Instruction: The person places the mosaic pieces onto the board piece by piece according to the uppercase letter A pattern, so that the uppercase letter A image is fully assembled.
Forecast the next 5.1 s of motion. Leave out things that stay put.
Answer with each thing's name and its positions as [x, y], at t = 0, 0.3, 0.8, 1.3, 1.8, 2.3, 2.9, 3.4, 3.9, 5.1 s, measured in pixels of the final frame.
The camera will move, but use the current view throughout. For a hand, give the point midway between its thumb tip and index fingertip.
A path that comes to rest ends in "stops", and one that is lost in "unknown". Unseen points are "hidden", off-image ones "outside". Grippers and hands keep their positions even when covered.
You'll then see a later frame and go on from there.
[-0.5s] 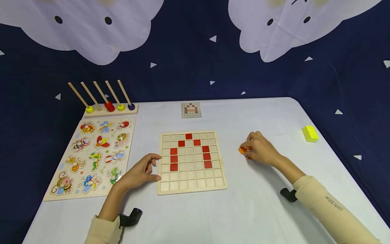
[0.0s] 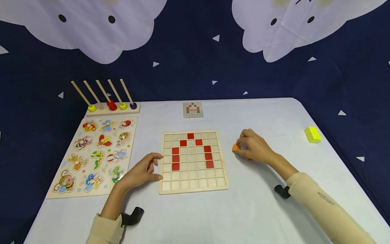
orange square mosaic tile: [236, 148] [211, 153] [184, 158] stops
orange square mosaic tile: hidden hidden [252, 157] [252, 157] [252, 156] [252, 156] [240, 157] [200, 157] [192, 157] [192, 157]
right hand: [236, 150] [212, 154] [187, 160] [185, 159] [227, 159] [254, 159] [241, 159] [201, 158] [192, 159] [237, 149]

